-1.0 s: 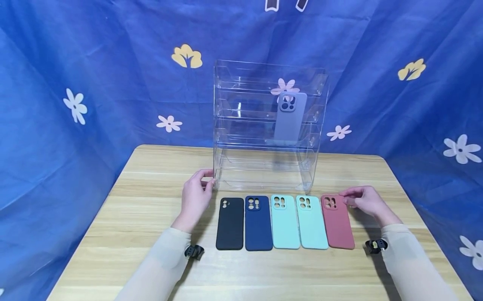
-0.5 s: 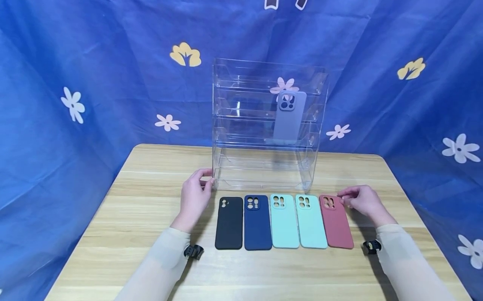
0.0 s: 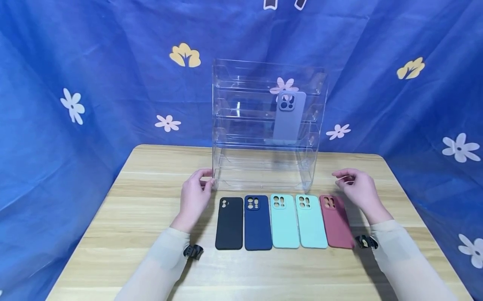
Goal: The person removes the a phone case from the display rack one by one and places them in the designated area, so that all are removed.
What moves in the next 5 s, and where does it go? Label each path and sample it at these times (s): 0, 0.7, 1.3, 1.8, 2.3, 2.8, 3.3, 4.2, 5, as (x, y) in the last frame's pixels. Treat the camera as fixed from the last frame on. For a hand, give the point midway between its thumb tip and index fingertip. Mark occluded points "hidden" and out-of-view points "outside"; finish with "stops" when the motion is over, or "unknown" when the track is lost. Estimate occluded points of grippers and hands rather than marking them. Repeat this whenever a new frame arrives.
lavender phone case: (289, 118) (289, 118) (289, 118) (289, 118) (288, 118) (287, 121) (299, 110) (351, 142) (366, 208)
right hand: (325, 179) (308, 139) (298, 105) (293, 92) (291, 94) (292, 99) (312, 91) (367, 125) (364, 182)

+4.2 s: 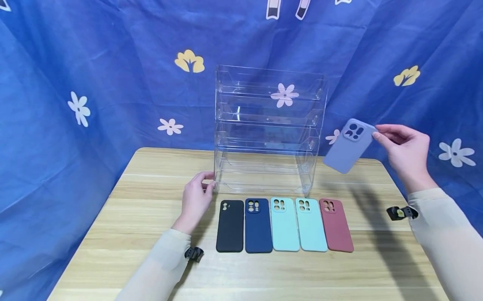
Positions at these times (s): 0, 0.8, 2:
lavender phone case: (350, 146) (365, 211) (361, 227)
right hand: (365, 130) (363, 186) (352, 206)

